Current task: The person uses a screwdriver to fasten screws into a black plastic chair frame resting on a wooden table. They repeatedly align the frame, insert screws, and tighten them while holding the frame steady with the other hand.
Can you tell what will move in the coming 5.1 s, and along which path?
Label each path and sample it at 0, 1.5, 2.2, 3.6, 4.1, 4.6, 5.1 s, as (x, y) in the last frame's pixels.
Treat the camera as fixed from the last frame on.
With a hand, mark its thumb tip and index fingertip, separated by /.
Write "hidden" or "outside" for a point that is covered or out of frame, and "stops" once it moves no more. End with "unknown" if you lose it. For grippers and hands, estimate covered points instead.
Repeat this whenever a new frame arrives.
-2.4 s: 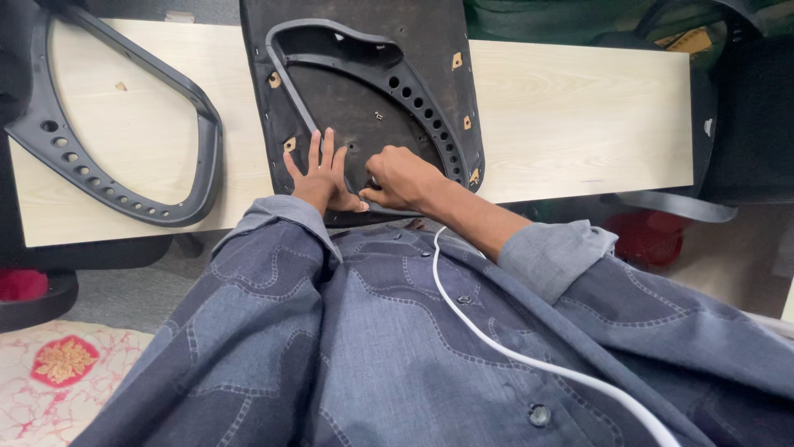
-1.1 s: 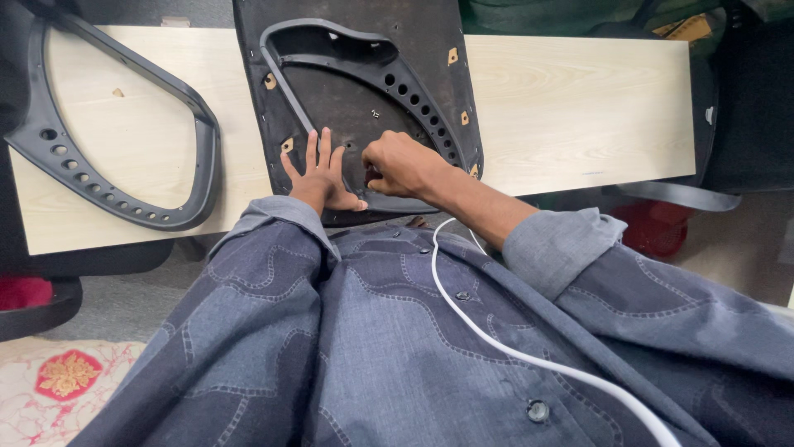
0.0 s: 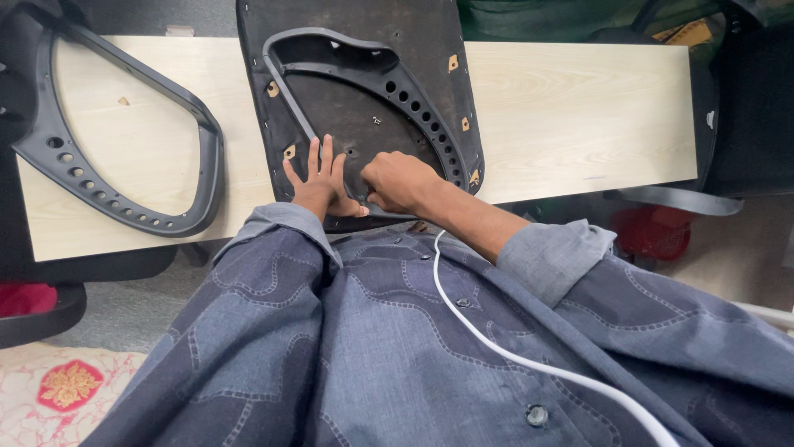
red and black screwdriver: hidden (376, 189) (381, 170) (368, 232) (369, 187) (383, 163) (375, 169)
left hand: (367, 218)/(341, 156) (368, 218)/(341, 155) (385, 191)/(382, 163) (382, 217)/(391, 220) (357, 181)/(377, 193) (366, 192)/(366, 166) (381, 187)/(379, 164)
right hand: (376, 197)/(381, 189) (387, 193)/(378, 189) (388, 191)/(363, 168) (386, 237)/(377, 223) (385, 210)/(365, 170) (381, 181)/(373, 161) (385, 179)/(368, 162)

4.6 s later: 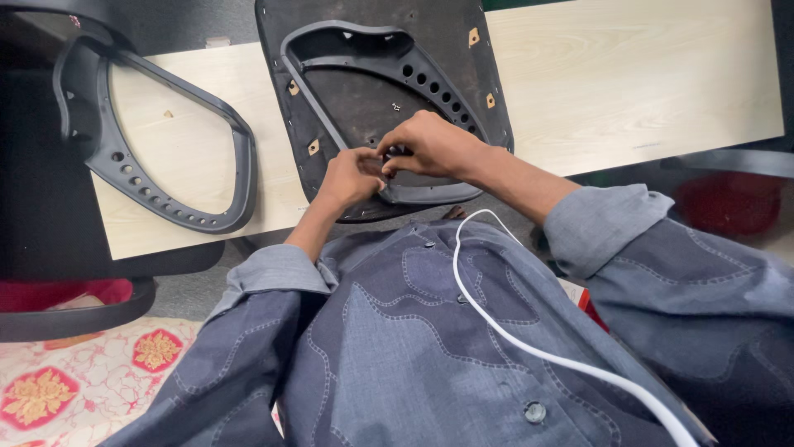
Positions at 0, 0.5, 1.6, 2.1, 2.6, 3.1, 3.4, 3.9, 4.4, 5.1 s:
red and black screwdriver: (392, 153) (382, 160) (384, 168) (381, 174) (380, 174) (381, 176) (382, 177) (384, 173) (386, 172) (403, 173)
left hand: (381, 183)/(381, 157) (392, 178)/(388, 155) (379, 183)/(382, 165) (381, 186)/(391, 167) (383, 188)/(389, 167) (382, 182)/(391, 172) (383, 187)/(395, 168) (387, 182)/(397, 165) (386, 180)/(395, 166) (405, 189)/(414, 165)
right hand: (386, 173)/(378, 153) (390, 171)/(371, 154) (373, 180)/(396, 167) (383, 184)/(400, 167) (389, 190)/(401, 172) (390, 178)/(405, 171) (392, 177)/(406, 168) (392, 178)/(405, 172) (396, 178)/(409, 171) (404, 173)/(432, 169)

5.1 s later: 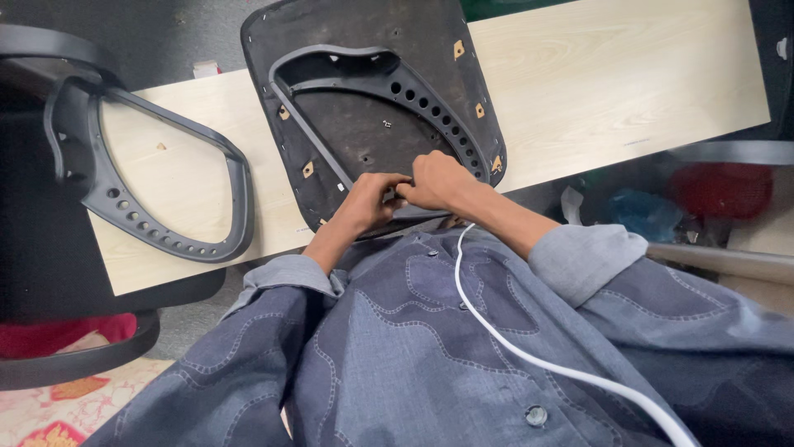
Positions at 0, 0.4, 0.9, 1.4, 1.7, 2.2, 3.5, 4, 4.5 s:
red and black screwdriver: (399, 189) (453, 174) (466, 187) (465, 191) (464, 188) (469, 177) (477, 177) (479, 175) (486, 177)
small metal screw: hidden hidden hidden (396, 127) (402, 140) (411, 162) (417, 153) (418, 158) (425, 164)
left hand: (402, 205)/(410, 180) (396, 169)/(396, 163) (392, 132)/(386, 121) (390, 125)/(393, 120) (387, 127)/(388, 124) (400, 161)/(404, 160) (410, 149)/(414, 149) (411, 155)/(415, 155) (415, 163)/(419, 163)
right hand: (400, 188)/(428, 182) (466, 181)/(476, 175) (487, 201)/(492, 187) (484, 204)/(489, 190) (486, 202)/(490, 189) (492, 191)/(487, 176) (496, 198)/(490, 176) (501, 199)/(494, 168) (509, 200)/(501, 169)

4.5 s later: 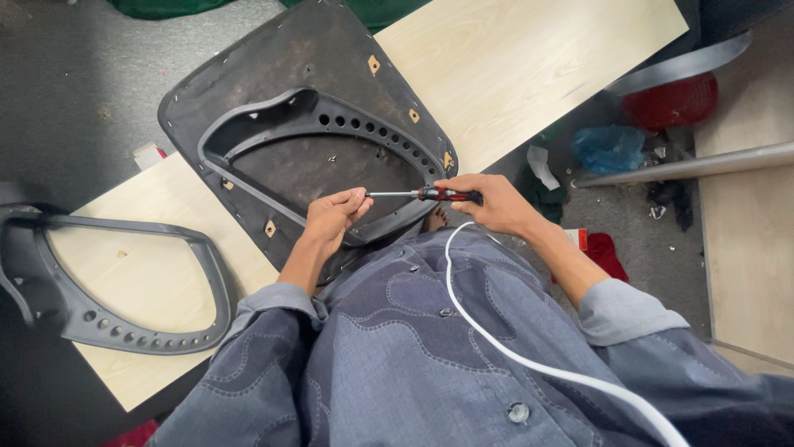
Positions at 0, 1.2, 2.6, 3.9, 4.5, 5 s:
black plastic armrest frame: (323, 164) (320, 164) (324, 168) (348, 159) (329, 153) (338, 130)
red and black screwdriver: (426, 194) (421, 187) (418, 188) (397, 197) (399, 192) (400, 200)
small metal screw: (367, 195) (363, 168) (358, 173) (334, 189) (335, 184) (347, 206)
left hand: (359, 194)/(365, 191) (309, 194)/(262, 195) (339, 214)/(343, 215) (299, 255)/(283, 255) (296, 257)/(299, 258) (344, 237)/(345, 246)
right hand: (454, 209)/(438, 181) (448, 199)/(438, 189) (445, 199)/(436, 188) (425, 204)/(417, 192) stops

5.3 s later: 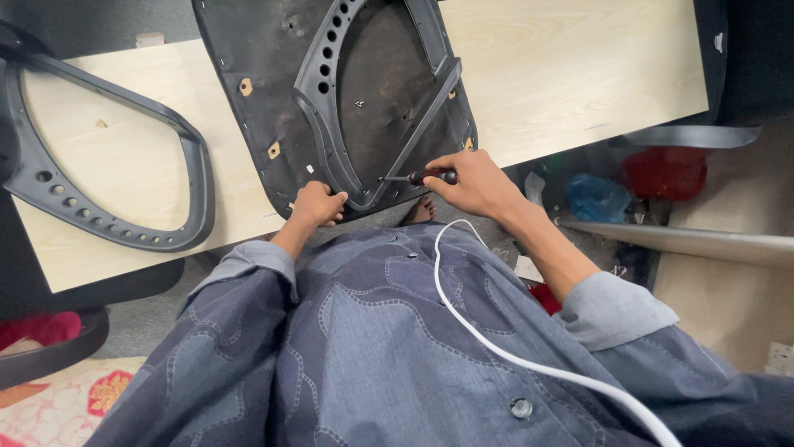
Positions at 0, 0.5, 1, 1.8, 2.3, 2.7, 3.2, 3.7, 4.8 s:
red and black screwdriver: (419, 178) (396, 188) (396, 191) (390, 198) (393, 198) (392, 197) (390, 201) (392, 203) (381, 205)
small metal screw: (381, 179) (364, 191) (365, 191) (366, 193) hidden hidden hidden hidden hidden
left hand: (343, 194)/(337, 202) (344, 196)/(331, 201) (346, 196)/(331, 199) (346, 196)/(334, 201) (378, 185)/(389, 205) (386, 186)/(394, 200) (382, 197)/(387, 203) (386, 198)/(389, 208) (388, 190)/(391, 205)
right hand: (429, 182)/(430, 167) (400, 196)/(399, 179) (399, 199)/(400, 181) (393, 187)/(402, 208) (401, 179)/(400, 206) (384, 210)/(397, 190) (389, 199)/(398, 210) (390, 210)/(400, 205) (382, 213)/(397, 206)

